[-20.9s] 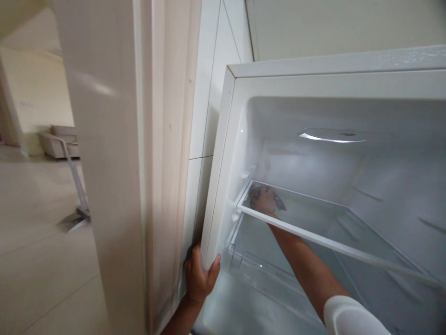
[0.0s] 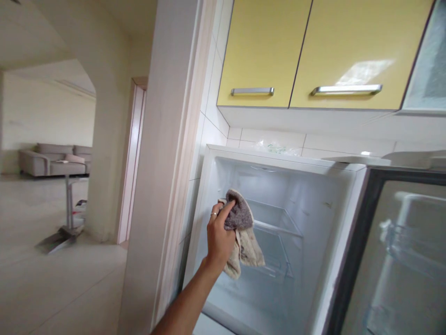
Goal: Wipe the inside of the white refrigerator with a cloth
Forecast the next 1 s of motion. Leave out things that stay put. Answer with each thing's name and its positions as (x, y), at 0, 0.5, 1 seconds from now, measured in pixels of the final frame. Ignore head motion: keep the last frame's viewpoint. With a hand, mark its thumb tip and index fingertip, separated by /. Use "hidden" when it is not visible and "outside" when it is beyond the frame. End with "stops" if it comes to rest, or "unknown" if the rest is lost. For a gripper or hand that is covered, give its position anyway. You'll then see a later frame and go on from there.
beige and brown patterned cloth: (240, 231) (218, 263) (236, 303)
left hand: (225, 224)/(234, 201) (208, 265)/(205, 246) unknown

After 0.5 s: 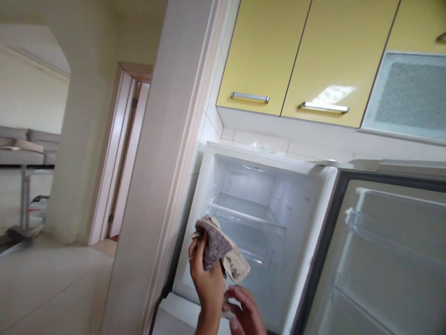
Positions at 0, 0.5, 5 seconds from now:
beige and brown patterned cloth: (220, 249) (237, 282) (206, 217)

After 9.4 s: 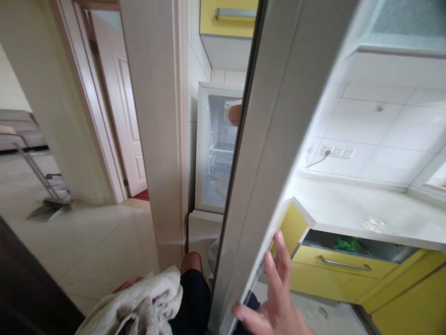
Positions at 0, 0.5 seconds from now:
white refrigerator door: (275, 154) (251, 128)
right hand: (236, 302)/(267, 254) (219, 215)/(218, 197)

